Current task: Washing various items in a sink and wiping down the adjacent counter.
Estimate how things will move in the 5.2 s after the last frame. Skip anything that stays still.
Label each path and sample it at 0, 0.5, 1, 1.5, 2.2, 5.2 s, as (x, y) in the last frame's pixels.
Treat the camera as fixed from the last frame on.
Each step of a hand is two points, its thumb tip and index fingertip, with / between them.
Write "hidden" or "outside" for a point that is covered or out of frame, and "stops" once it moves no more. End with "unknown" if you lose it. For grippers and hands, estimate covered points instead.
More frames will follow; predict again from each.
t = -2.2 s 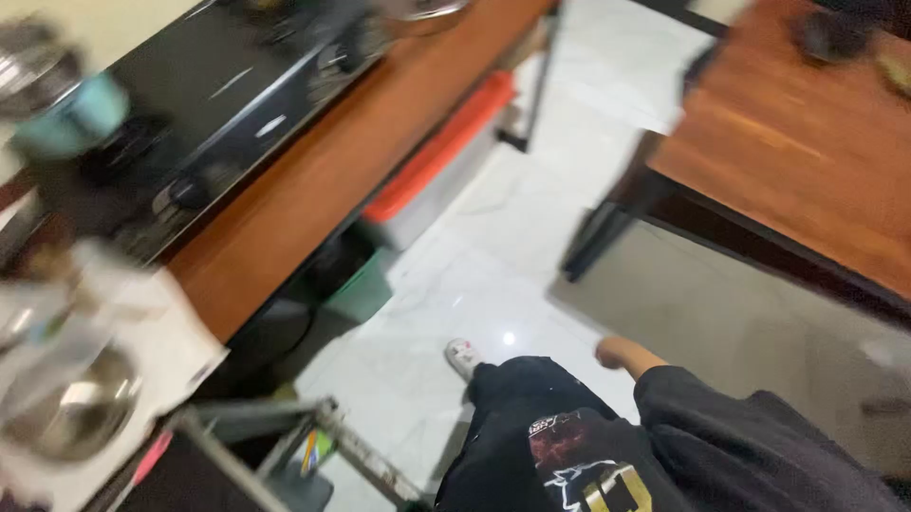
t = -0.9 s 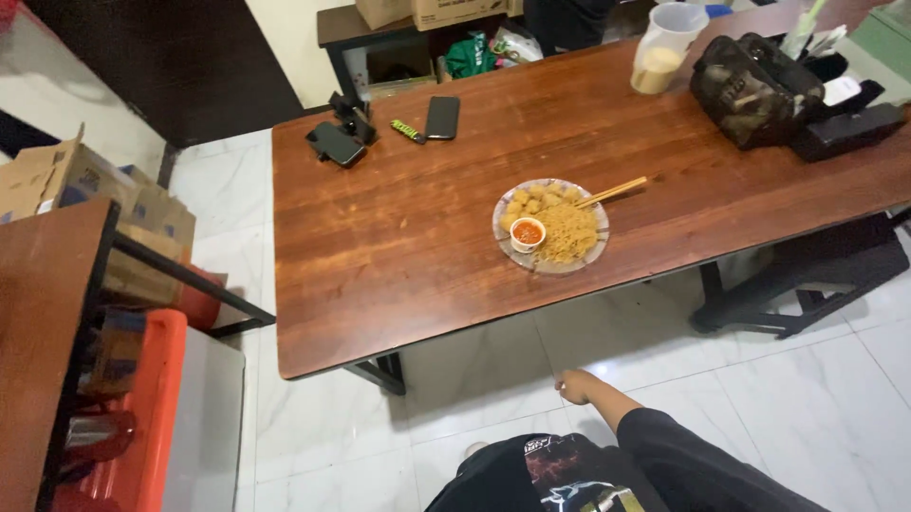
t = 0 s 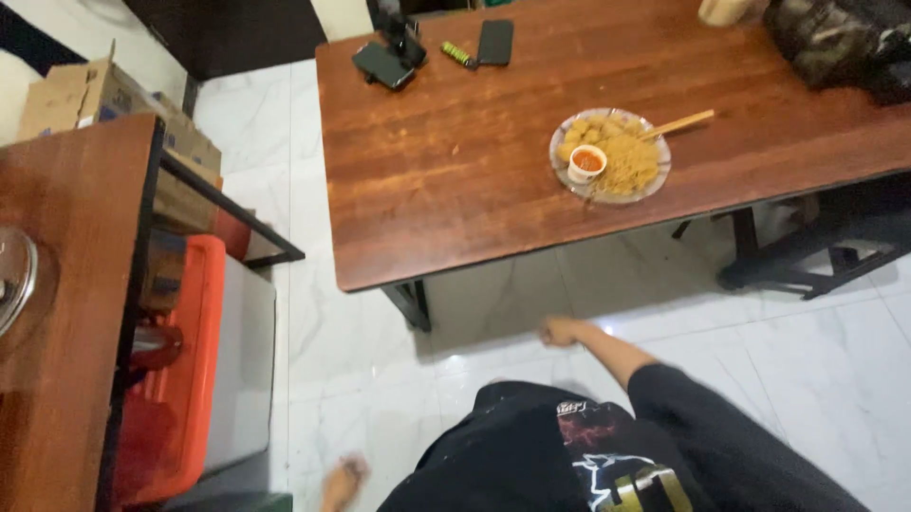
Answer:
right hand: (539, 342)/(538, 339) (551, 277)/(540, 255) (576, 341)/(574, 327) (577, 387)/(572, 380) (555, 410)/(545, 392) (677, 94)/(654, 52)

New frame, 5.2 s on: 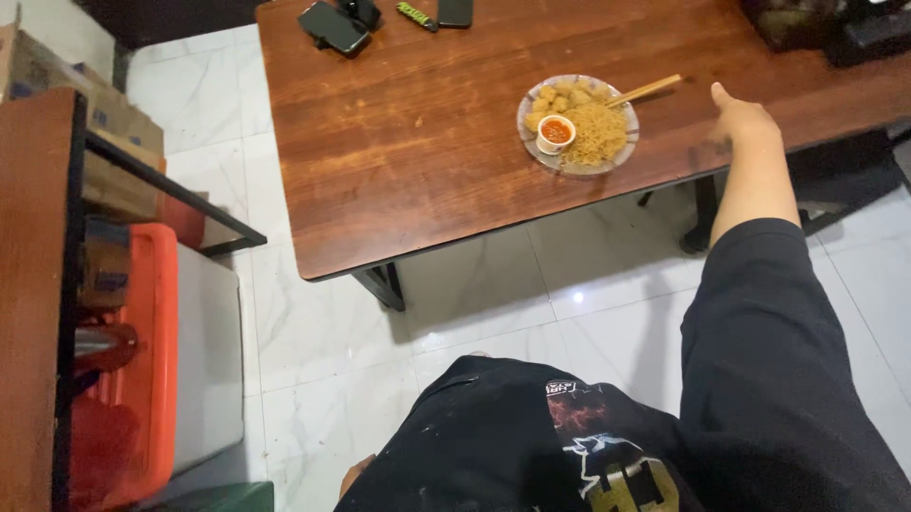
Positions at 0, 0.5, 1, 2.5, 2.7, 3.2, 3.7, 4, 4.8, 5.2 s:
right hand: (725, 157)/(714, 87) (664, 288)/(666, 275) outside outside unknown

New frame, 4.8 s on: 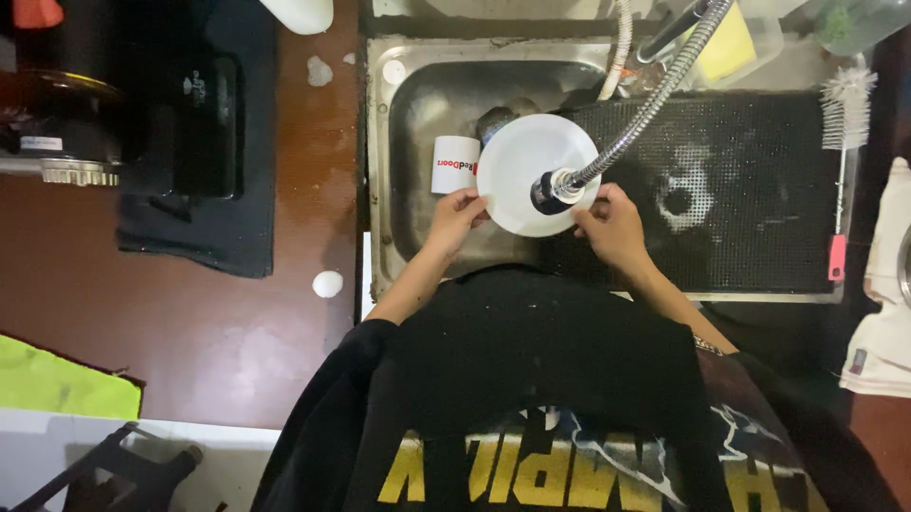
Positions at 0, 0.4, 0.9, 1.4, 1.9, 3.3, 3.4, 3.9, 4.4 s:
white bowl: (532, 171) (510, 190) (526, 183) (520, 192) (524, 186) (525, 197) (530, 195) (535, 196) (532, 209)
left hand: (485, 199)/(486, 195) (474, 209)/(469, 205) (484, 220)/(481, 218) (483, 217)/(476, 214) (482, 220)/(475, 221) (518, 240)/(505, 231) (493, 212)/(488, 209) (480, 206)/(483, 196) (480, 206)/(477, 207)
right hand: (576, 214)/(586, 197) (551, 228)/(552, 228) (571, 208)/(581, 196) (564, 228)/(568, 217) (571, 209)/(581, 202) (565, 217)/(565, 220) (574, 218)/(566, 212) (582, 223)/(572, 213) (571, 230)/(563, 226)

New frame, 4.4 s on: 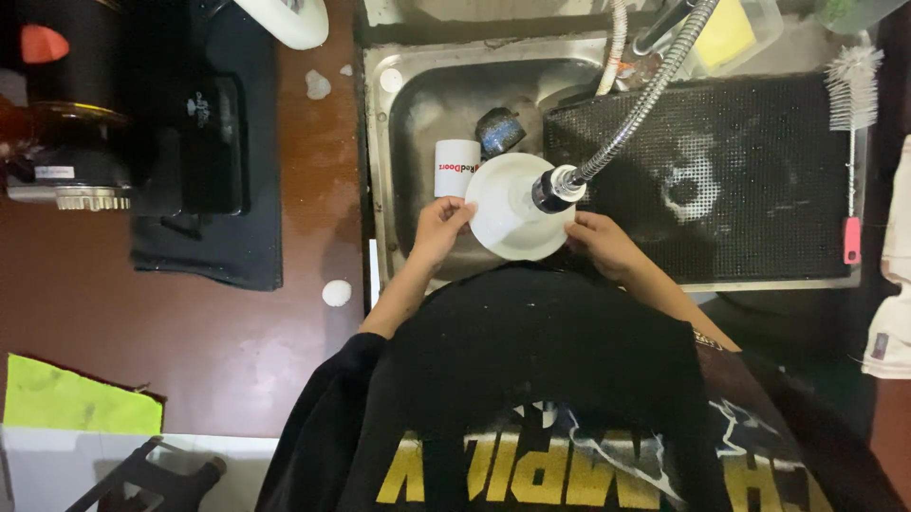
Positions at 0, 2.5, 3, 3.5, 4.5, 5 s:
yellow sponge: (723, 34) (723, 34) (723, 34) outside outside (572, 99)
white mug with red logo: (455, 168) (455, 168) (443, 158) (423, 175) (419, 184) (419, 184)
left hand: (472, 208)/(470, 209) (475, 201)/(472, 190) (460, 174)/(436, 139) (458, 169)/(460, 138) (484, 154)/(487, 137) (515, 160)/(509, 152)

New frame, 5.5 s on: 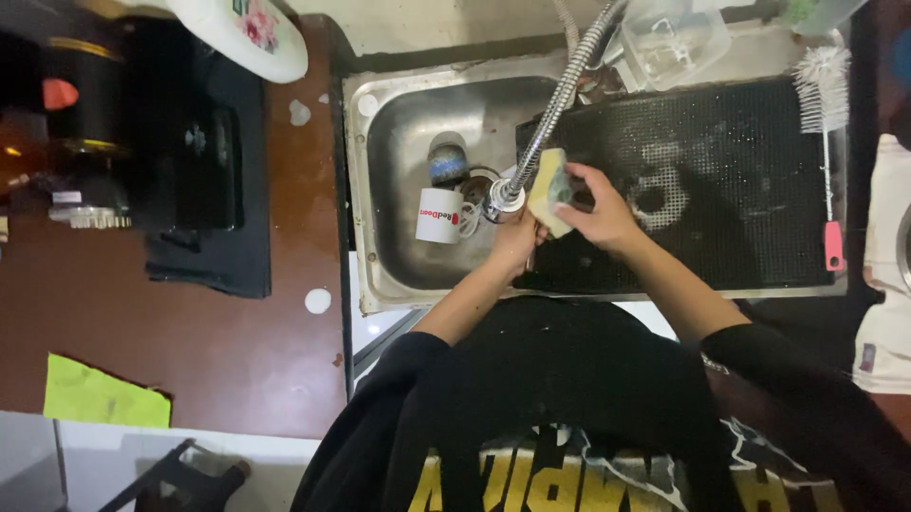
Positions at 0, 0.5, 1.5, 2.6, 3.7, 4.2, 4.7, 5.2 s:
yellow sponge: (552, 191) (569, 180) (628, 160) (788, 201) (685, 190) (472, 193) (444, 176) (459, 194)
metal spoon: (532, 242) (545, 231) (574, 192) (608, 207) stops
dark cup with blue band: (447, 161) (447, 161) (447, 161) (533, 138) (470, 217) (380, 185) stops
flexible chrome faucet: (538, 142) (538, 142) (538, 142) (538, 142) (538, 142) (533, 147) (446, 192) (446, 192)
left hand: (534, 200)/(540, 201) (546, 212)/(553, 199) (565, 211)/(565, 206) (525, 152)/(514, 167) (453, 186)/(487, 204) (417, 180)/(385, 137) (404, 164)/(399, 144) (412, 167)/(409, 142)
right hand: (556, 212)/(568, 167) (561, 195)/(583, 180) (640, 167)/(654, 142) (811, 218)/(819, 183) (743, 190)/(663, 151) (473, 214)/(452, 168) (430, 202)/(427, 201) (425, 191)/(424, 179)

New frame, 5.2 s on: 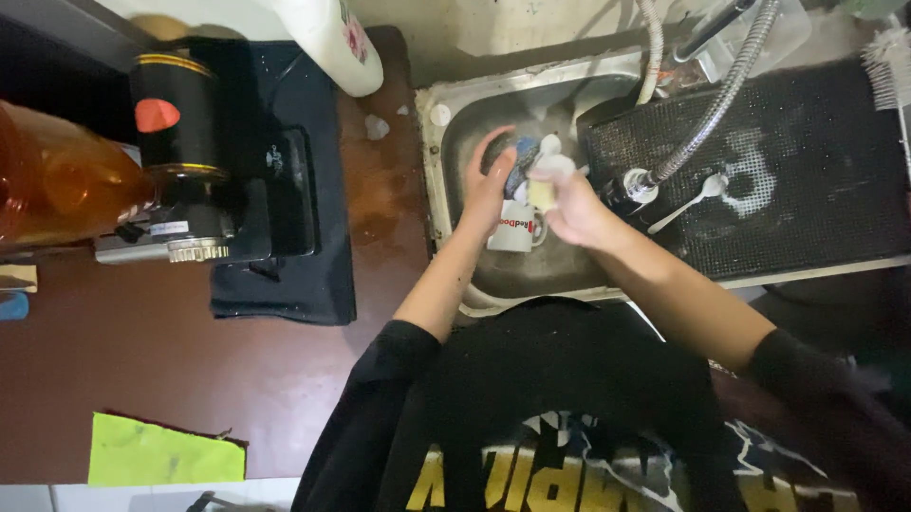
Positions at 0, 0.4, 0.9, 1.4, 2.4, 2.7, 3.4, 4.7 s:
yellow sponge: (547, 179) (558, 169) (574, 153) (534, 154) (539, 161) (554, 171) (613, 232) (851, 189)
dark cup with blue band: (515, 166) (520, 176) (529, 154) (520, 167) (501, 192) (516, 193) (586, 231) (764, 192)
left hand: (519, 150)/(512, 128) (493, 138)/(535, 144) (500, 133)/(536, 131) (524, 136)/(548, 161) (443, 153)/(464, 156) (459, 169)/(481, 147) (578, 207)/(577, 203) (531, 182)/(523, 173)
right hand: (530, 173)/(527, 162) (531, 192)/(532, 163) (540, 170)/(578, 149) (525, 163)/(541, 119) (505, 167)/(509, 146) (525, 158)/(527, 149) (577, 262)/(590, 237) (833, 174)/(864, 171)

